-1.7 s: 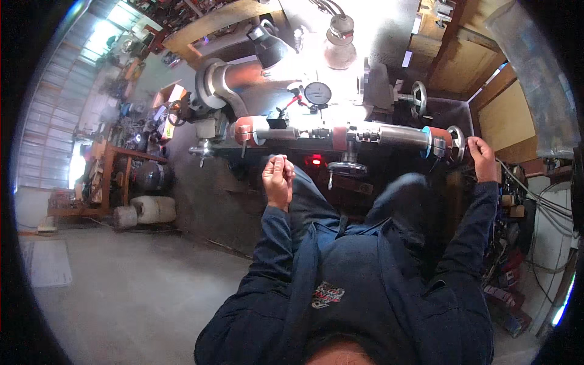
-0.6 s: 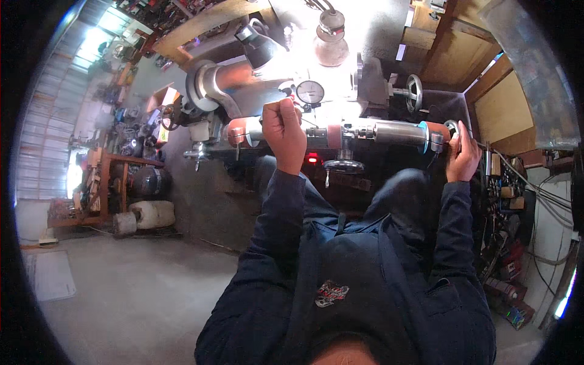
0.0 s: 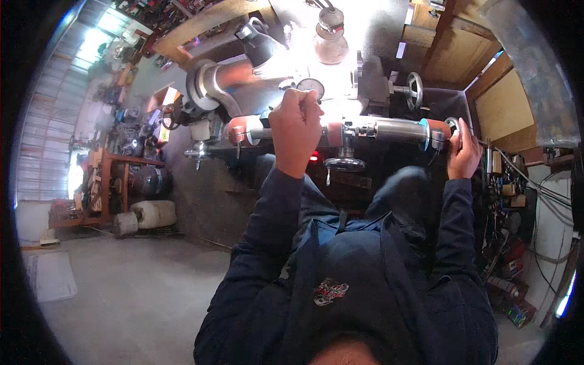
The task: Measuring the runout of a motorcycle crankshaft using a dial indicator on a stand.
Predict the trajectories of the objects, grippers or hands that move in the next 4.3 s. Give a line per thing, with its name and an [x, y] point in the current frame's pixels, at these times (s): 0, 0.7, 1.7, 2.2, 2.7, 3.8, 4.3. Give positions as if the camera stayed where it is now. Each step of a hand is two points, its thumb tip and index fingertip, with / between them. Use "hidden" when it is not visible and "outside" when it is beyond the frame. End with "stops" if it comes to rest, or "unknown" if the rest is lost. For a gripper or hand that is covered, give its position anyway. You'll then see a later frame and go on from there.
metal hex key: [306, 94] [310, 99] [285, 163] [293, 121] [301, 124] [293, 115] [243, 96]
left hand: [313, 94]/[309, 102] [312, 102]/[314, 105] [282, 158]/[287, 162] [264, 108]/[274, 108] [279, 109]/[285, 112] [309, 115]/[312, 114] [239, 105]/[250, 106]
right hand: [457, 133]/[461, 119] [471, 140]/[471, 130] [451, 134]/[449, 131] [450, 126]/[446, 124] [452, 127]/[448, 123] [453, 128]/[447, 126] [451, 146]/[449, 143]

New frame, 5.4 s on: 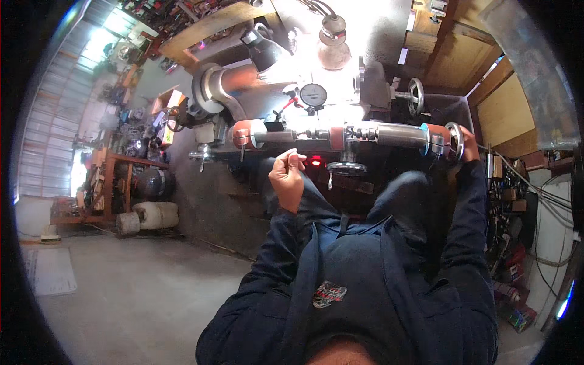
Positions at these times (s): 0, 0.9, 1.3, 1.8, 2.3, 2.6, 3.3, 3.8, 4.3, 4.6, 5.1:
metal hex key: [293, 151] [308, 132] [310, 133] [316, 131] [317, 131] [318, 130] [283, 137] [276, 161] [277, 161] [277, 161] [296, 149]
left hand: [293, 154]/[295, 152] [315, 131]/[311, 130] [316, 133]/[312, 131] [324, 131]/[318, 131] [321, 130]/[318, 132] [321, 131]/[317, 134] [285, 139]/[285, 143] [284, 159]/[282, 161] [285, 159]/[281, 161] [285, 159]/[281, 160] [301, 151]/[298, 150]
right hand: [453, 128]/[451, 129] [457, 149]/[453, 148] [456, 152]/[453, 151] [455, 151]/[453, 151] [456, 151]/[454, 150] [457, 152]/[454, 149] [458, 158]/[456, 154] [471, 138]/[468, 137] [460, 125]/[456, 125] [454, 138]/[449, 138] [464, 130]/[461, 137]

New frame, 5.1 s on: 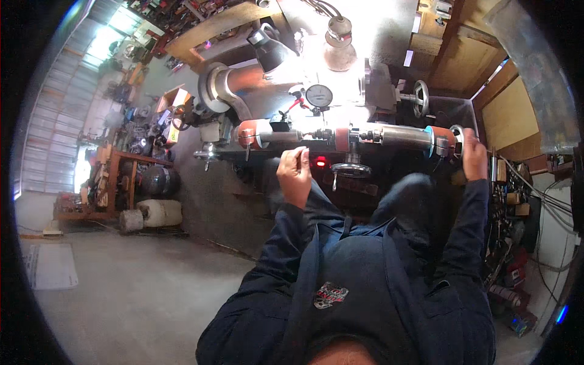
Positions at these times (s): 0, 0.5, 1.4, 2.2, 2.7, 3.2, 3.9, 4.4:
metal hex key: [301, 150] [313, 134] [322, 131] [313, 132] [278, 159] [285, 159] [293, 185] [287, 159]
left hand: [306, 152]/[304, 150] [319, 131]/[316, 128] [328, 131]/[323, 132] [316, 129]/[314, 131] [277, 160]/[280, 163] [282, 158]/[286, 158] [284, 156]/[288, 158] [286, 156]/[290, 157]
right hand: [468, 133]/[465, 140] [461, 153]/[457, 153] [461, 154]/[458, 151] [477, 149]/[474, 141] [464, 165]/[464, 160] [475, 136]/[473, 135] [458, 138]/[454, 137] [458, 149]/[453, 151]

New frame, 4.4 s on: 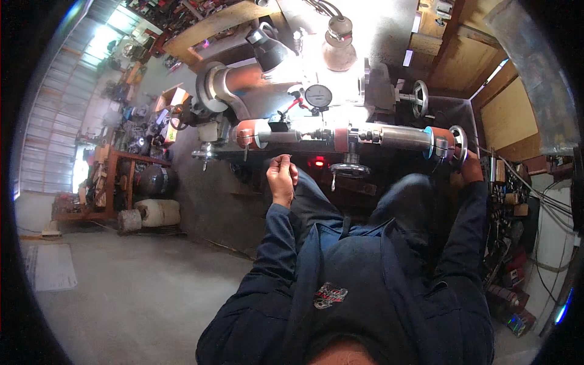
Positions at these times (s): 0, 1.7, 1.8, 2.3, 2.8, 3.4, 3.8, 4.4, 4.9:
metal hex key: [286, 159] [352, 168] [363, 183] [367, 178] [362, 104] [358, 107] [355, 107] [355, 108] [361, 112]
left hand: [285, 156]/[289, 157] [350, 169]/[350, 169] [364, 185]/[364, 186] [366, 180]/[369, 177] [328, 132]/[324, 127] [327, 136]/[321, 133] [324, 142]/[322, 140] [323, 140]/[325, 140] [311, 141]/[319, 142]
right hand: [457, 150]/[452, 151] [467, 157]/[464, 158] [475, 152]/[471, 149] [364, 194]/[360, 178] [366, 87]/[364, 74] [358, 93]/[355, 79] [353, 81]/[345, 82] [347, 77]/[346, 87] [368, 94]/[361, 90]

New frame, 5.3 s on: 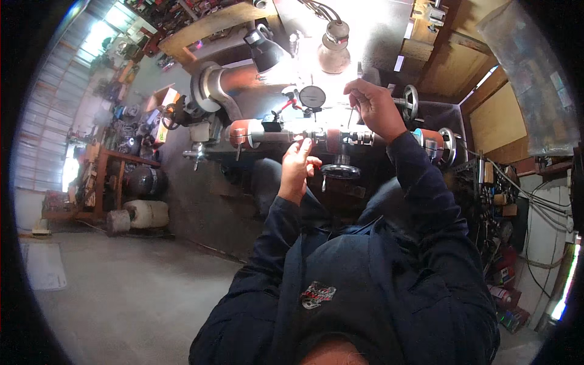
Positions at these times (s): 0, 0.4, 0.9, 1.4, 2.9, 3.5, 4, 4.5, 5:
metal hex key: [351, 111] [352, 110] [347, 111] [346, 110] [306, 146] [334, 163] [304, 137] [310, 131] [316, 134]
left hand: [307, 140]/[311, 141] [318, 141]/[315, 137] [317, 140]/[313, 138] [314, 141]/[311, 137] [307, 146]/[312, 145] [336, 162]/[343, 158] [312, 137]/[309, 134] [311, 133]/[311, 133] [312, 134]/[314, 135]
right hand: [354, 93]/[349, 90] [354, 92]/[347, 90] [342, 88]/[333, 95] [336, 89]/[335, 98] [458, 155]/[460, 155] [440, 133]/[449, 118] [446, 126]/[448, 125] [446, 127]/[448, 127] [441, 124]/[443, 127]

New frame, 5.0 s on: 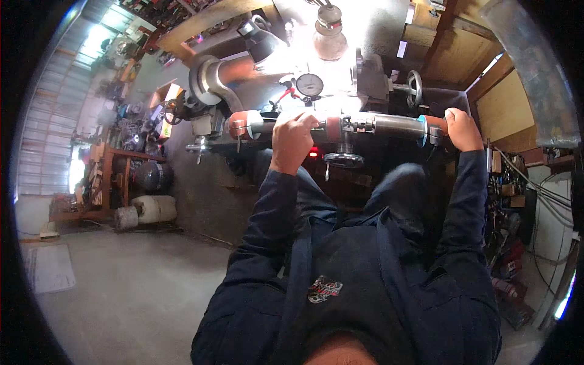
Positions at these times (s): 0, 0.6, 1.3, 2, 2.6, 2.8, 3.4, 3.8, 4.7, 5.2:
metal hex key: [316, 122] [318, 139] [308, 122] [310, 123] [313, 132] [325, 136] [340, 120] [341, 121] [348, 138] [336, 121]
steel crankshaft: [321, 126] [311, 124] [319, 125] [319, 125] [305, 125] [307, 124] [306, 124] [308, 124] [308, 124] [299, 126]
left hand: [312, 122]/[314, 123] [320, 143]/[322, 146] [313, 119]/[310, 116] [315, 121]/[311, 120] [316, 139]/[315, 142] [329, 141]/[326, 140] [347, 123]/[342, 123] [347, 122]/[341, 125] [344, 136]/[348, 136] [343, 124]/[338, 123]
right hand: [446, 110]/[448, 114] [456, 127]/[461, 117] [433, 151]/[442, 145] [462, 130]/[464, 120] [452, 117]/[454, 111] [453, 119]/[454, 113] [450, 142]/[462, 130] [455, 139]/[466, 126] [452, 136]/[458, 118] [442, 149]/[457, 138]

